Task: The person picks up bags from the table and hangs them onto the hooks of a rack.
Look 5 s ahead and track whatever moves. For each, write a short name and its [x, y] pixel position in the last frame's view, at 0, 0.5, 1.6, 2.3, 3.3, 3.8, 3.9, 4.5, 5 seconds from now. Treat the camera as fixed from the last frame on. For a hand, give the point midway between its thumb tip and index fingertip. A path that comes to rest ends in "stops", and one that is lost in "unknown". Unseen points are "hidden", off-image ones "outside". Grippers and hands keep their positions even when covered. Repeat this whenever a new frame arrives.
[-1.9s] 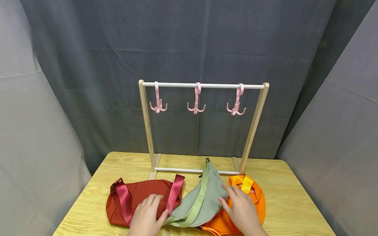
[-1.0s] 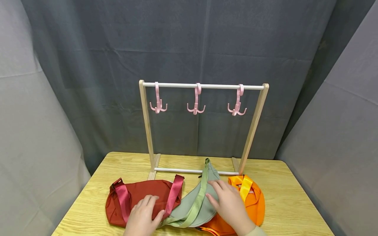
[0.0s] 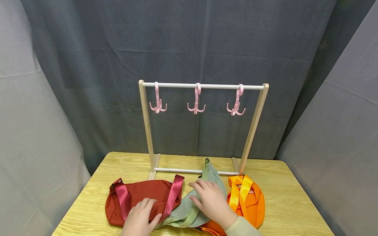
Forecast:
left hand: [167, 207] [165, 210] [166, 213] [165, 215] [164, 217] [164, 219] [165, 220] [164, 224] [164, 220]
right hand: [195, 189] [186, 194] [181, 194] [179, 194] [177, 196] stops

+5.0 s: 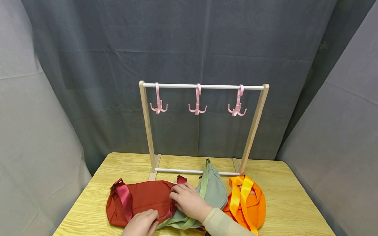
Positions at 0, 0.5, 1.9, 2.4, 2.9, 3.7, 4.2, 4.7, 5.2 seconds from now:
left hand: [165, 220] [165, 214] [164, 209] [165, 205] [166, 205] [164, 201] [163, 198] [162, 191] [163, 186]
right hand: [179, 198] [176, 201] [176, 200] [174, 200] [172, 201] [174, 197] [178, 191] [180, 185] [181, 180]

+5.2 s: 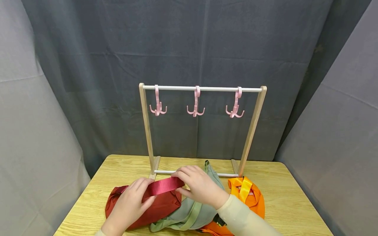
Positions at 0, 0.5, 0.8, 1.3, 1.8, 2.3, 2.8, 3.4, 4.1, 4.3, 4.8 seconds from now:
left hand: [162, 187] [163, 182] [164, 180] [163, 176] [163, 170] [163, 167] [162, 163] [163, 156] [164, 151] [164, 150] [164, 146]
right hand: [180, 181] [180, 177] [181, 174] [180, 170] [180, 165] [180, 163] [181, 159] [181, 155] [181, 151] [181, 150] [181, 147]

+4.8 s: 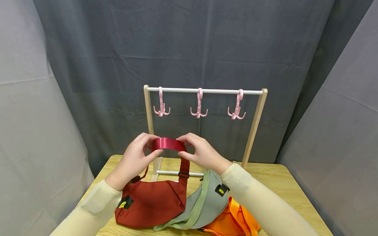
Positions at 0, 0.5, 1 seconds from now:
left hand: [168, 146] [168, 142] [168, 137]

